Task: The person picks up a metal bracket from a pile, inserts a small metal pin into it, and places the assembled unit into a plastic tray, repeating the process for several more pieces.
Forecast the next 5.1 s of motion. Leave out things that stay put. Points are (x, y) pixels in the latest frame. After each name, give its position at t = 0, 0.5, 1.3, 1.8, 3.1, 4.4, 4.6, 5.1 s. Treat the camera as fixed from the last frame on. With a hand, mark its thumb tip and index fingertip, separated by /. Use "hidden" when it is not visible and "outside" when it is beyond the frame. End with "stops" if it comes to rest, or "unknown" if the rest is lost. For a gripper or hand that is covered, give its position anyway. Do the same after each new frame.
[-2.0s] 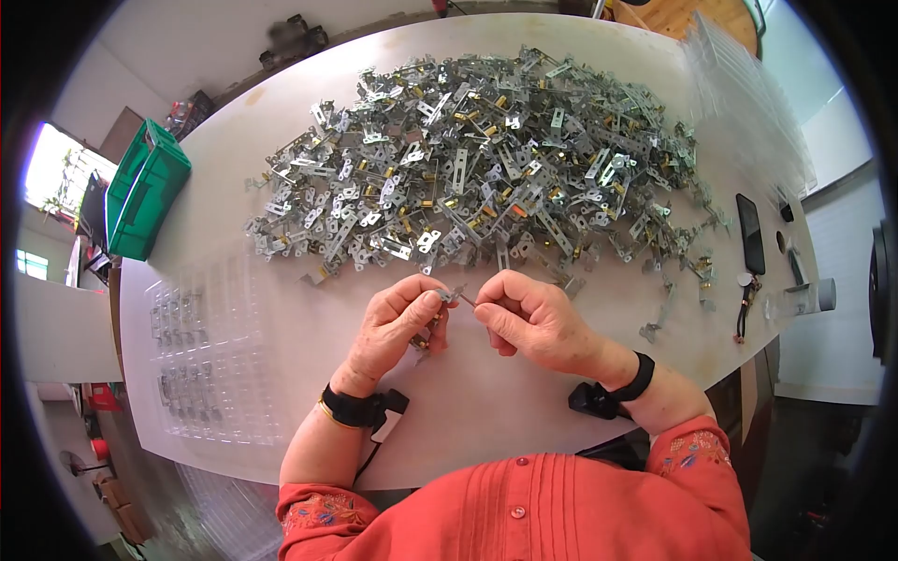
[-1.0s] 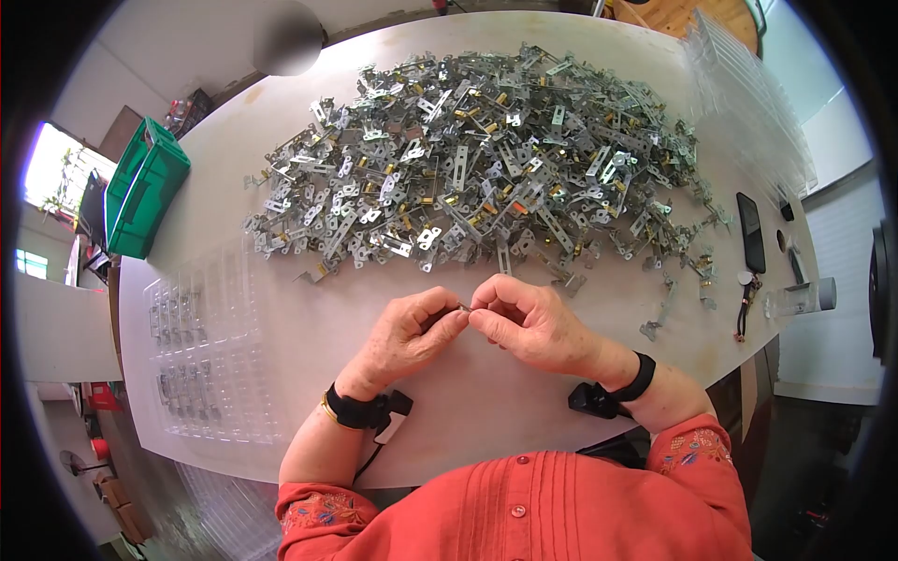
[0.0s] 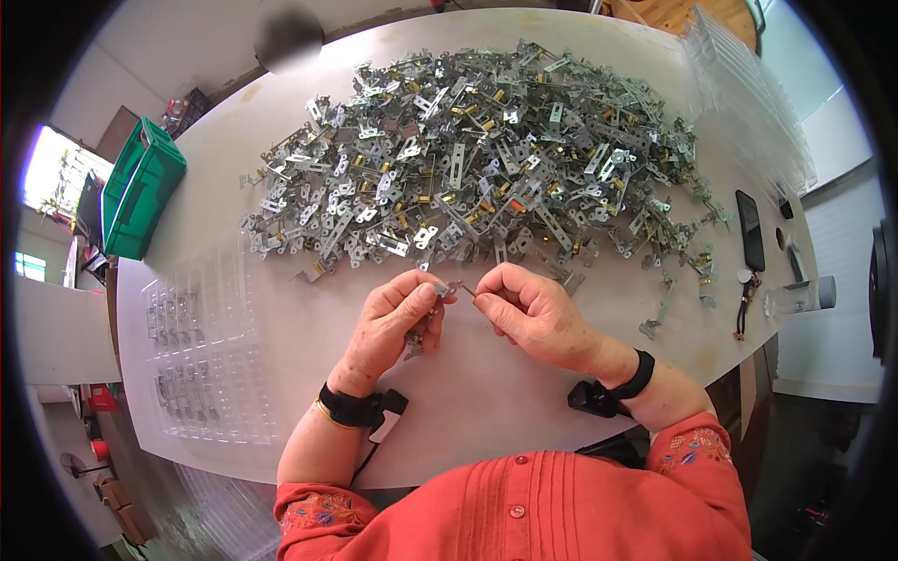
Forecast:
metal bracket with brass rollers: (429, 318) (442, 321) (454, 319) (459, 312) (461, 295) (466, 302) (451, 319) (413, 302)
thin metal pin tool: (470, 292) (466, 295) (471, 290) (486, 271) (473, 301) (495, 259) (486, 263) (488, 287)
left hand: (428, 283)/(446, 298) (451, 306)/(456, 314) (473, 329)/(454, 327) (441, 295)/(464, 313) (456, 314)/(454, 296) (465, 322)/(459, 304) (470, 326)/(457, 305) (440, 303)/(425, 294)
right hand: (482, 303)/(483, 307) (485, 295)/(479, 298) (484, 296)/(481, 294) (498, 279)/(494, 279) (478, 321)/(481, 315) (504, 273)/(496, 270) (497, 276)/(490, 273) (497, 292)/(498, 297)

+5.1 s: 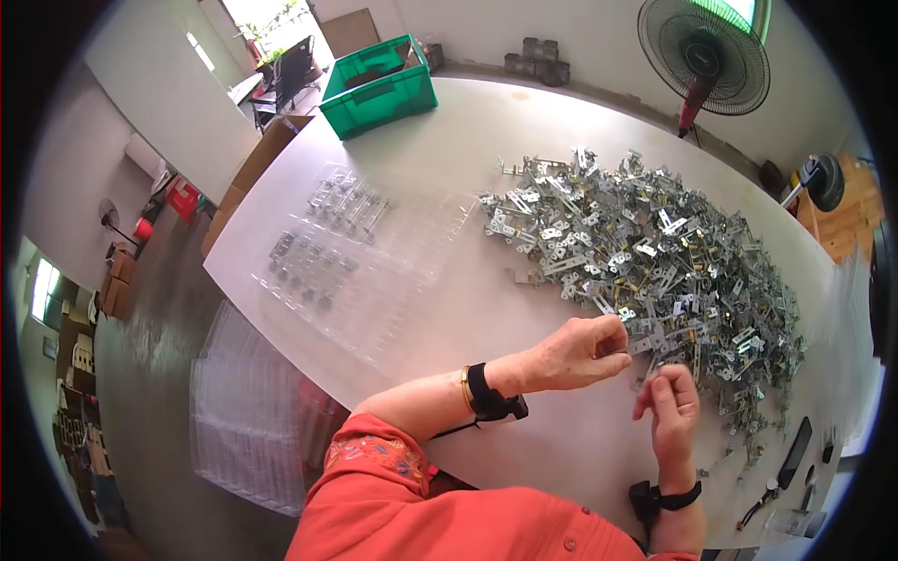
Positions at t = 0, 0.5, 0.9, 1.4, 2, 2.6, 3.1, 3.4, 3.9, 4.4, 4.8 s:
metal bracket with brass rollers: (638, 351) (590, 275) (388, 235) (341, 273) (351, 282) (354, 288) stops
thin metal pin tool: (655, 373) (594, 413) stops
left hand: (624, 363)/(615, 351) (579, 286)/(572, 284) (384, 250)/(374, 255) (343, 282)/(334, 284) (352, 289)/(339, 288) (400, 276)/(386, 276) (640, 355)/(635, 345) (593, 234)/(591, 228) (511, 233)/(510, 214) (509, 229)/(513, 223) (527, 240)/(531, 225)
right hand: (659, 380)/(656, 383) (600, 418)/(598, 422) stops

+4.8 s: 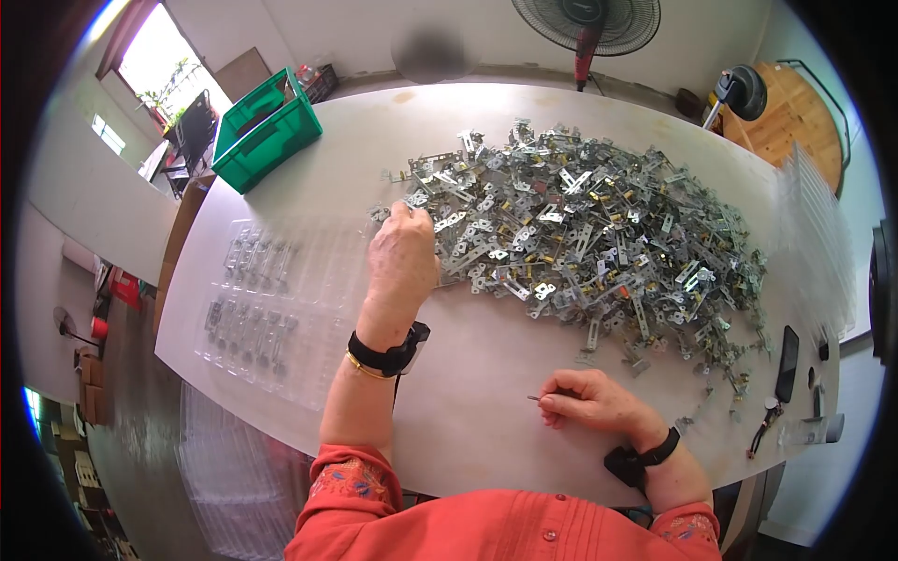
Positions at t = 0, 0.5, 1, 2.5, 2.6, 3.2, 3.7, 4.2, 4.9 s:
metal bracket with brass rollers: hidden hidden hidden hidden hidden hidden hidden (441, 251) (527, 306)
left hand: (418, 247)/(418, 231) (427, 234)/(423, 230) (452, 236)/(446, 232) (470, 236)/(462, 243) (472, 238)/(464, 246) (455, 232)/(451, 233) (460, 240)/(453, 249) (437, 237)/(431, 241) (516, 298)/(513, 306)

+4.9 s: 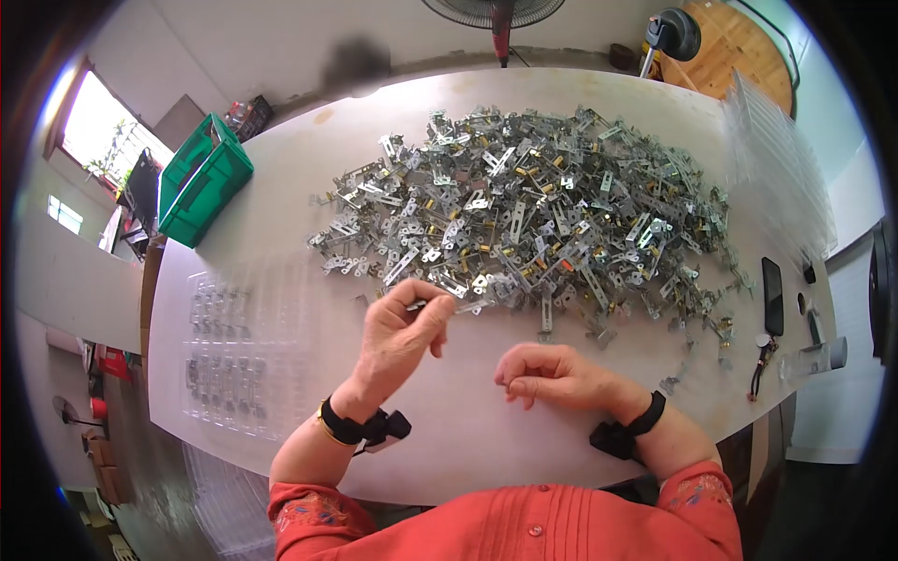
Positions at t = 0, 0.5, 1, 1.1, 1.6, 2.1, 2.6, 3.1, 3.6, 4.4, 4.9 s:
thin metal pin tool: (505, 386) (502, 419) (478, 484) (482, 486) (481, 482) (558, 304) (538, 307) (534, 320) (525, 339) (525, 324) (523, 325)
metal bracket with brass rollers: (460, 304) (466, 280) (460, 225) (464, 230) (477, 297) (494, 305) (502, 326) (502, 346) (500, 359) (487, 335) (489, 320)
left hand: (446, 300)/(446, 307) (486, 264)/(496, 268) (484, 202)/(490, 206) (489, 206)/(495, 211) (480, 247)/(490, 254) (483, 306)/(482, 303) (499, 327)/(496, 315) (482, 311)/(496, 325) (504, 335)/(514, 350) (492, 318)/(490, 319) (494, 319)/(486, 314)
right hand: (514, 389)/(511, 395) (516, 424)/(512, 423) (489, 480)/(492, 481) (491, 485)/(495, 487) (493, 476)/(492, 479) (561, 323)/(547, 320) (546, 318)/(539, 319) (540, 337)/(538, 332) (535, 353)/(531, 347) (536, 338)/(532, 336) (536, 337)/(534, 339)

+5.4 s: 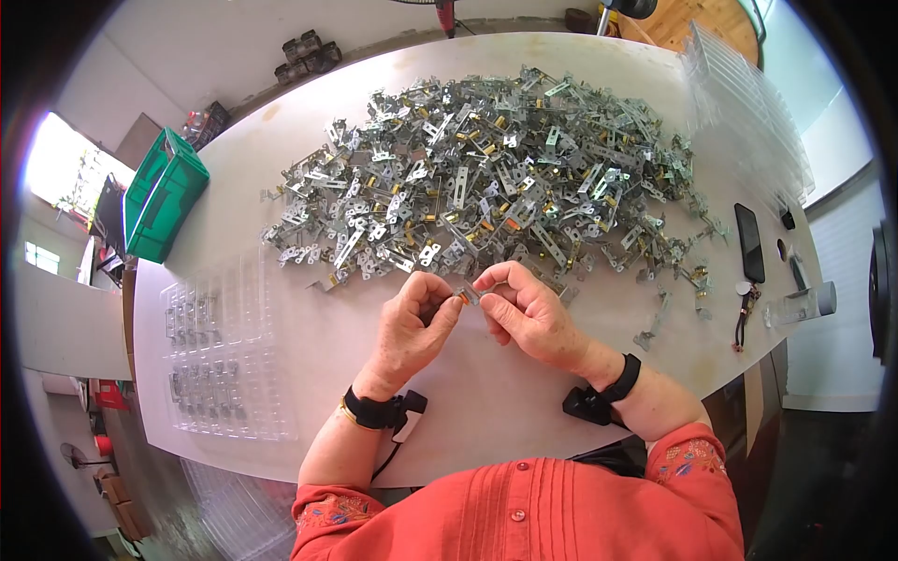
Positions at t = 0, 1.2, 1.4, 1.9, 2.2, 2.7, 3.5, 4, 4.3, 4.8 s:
thin metal pin tool: (477, 292) (478, 285) (477, 286) (478, 287) (478, 290) (477, 289) (481, 296) (500, 263) (477, 286) (472, 297)
metal bracket with brass rollers: (455, 300) (434, 303) (435, 303) (443, 296) (455, 297) (469, 313) (452, 314) (454, 280) (439, 296) (440, 316)
left hand: (459, 301)/(450, 296) (432, 281)/(431, 282) (437, 284)/(436, 288) (440, 287)/(437, 291) (451, 295)/(445, 297) (466, 317)/(456, 314) (436, 283)/(454, 303) (432, 293)/(444, 254) (418, 283)/(438, 269) (445, 296)/(454, 301)
right hand: (486, 301)/(482, 292) (488, 296)/(490, 300) (488, 298)/(491, 298) (491, 299)/(492, 297) (490, 294)/(485, 292) (489, 296)/(484, 304) (488, 311)/(490, 304) (507, 276)/(500, 271) (487, 297)/(481, 296) (483, 311)/(483, 311)

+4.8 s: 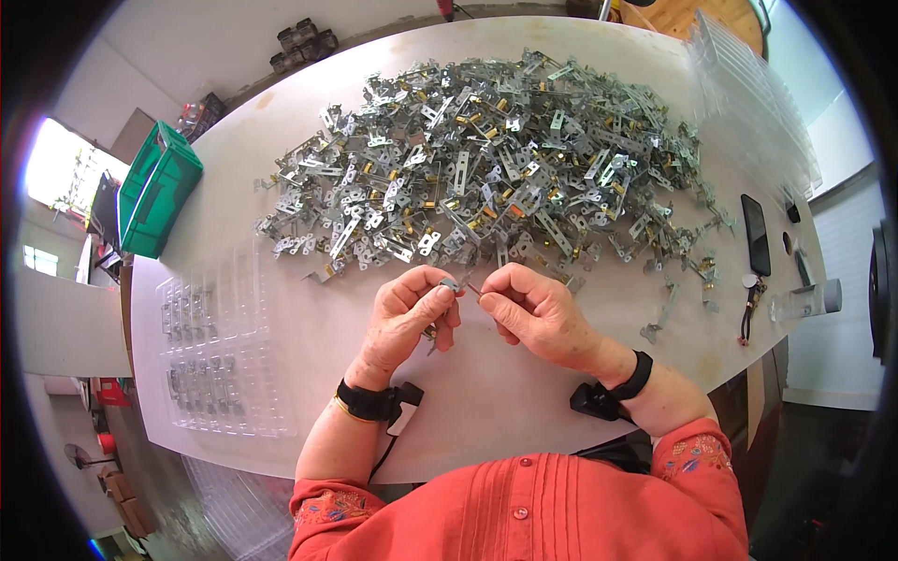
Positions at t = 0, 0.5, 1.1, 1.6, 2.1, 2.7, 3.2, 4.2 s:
thin metal pin tool: (474, 289) (474, 291) (473, 301) (497, 263) (476, 284) (471, 286) (472, 294) (490, 271)
metal bracket with brass rollers: (441, 309) (441, 308) (452, 310) (446, 313) (438, 306) (458, 311) (476, 325) (473, 301)
left hand: (446, 288)/(455, 292) (454, 293)/(456, 296) (473, 311)/(467, 313) (457, 296)/(462, 303) (443, 284)/(453, 294) (464, 304)/(464, 308) (481, 335)/(471, 328) (457, 294)/(471, 300)
right hand: (486, 303)/(486, 304) (488, 305)/(490, 301) (483, 309)/(482, 304) (500, 281)/(499, 288) (488, 293)/(490, 300) (492, 285)/(483, 294) (485, 300)/(479, 298) (500, 281)/(499, 278)

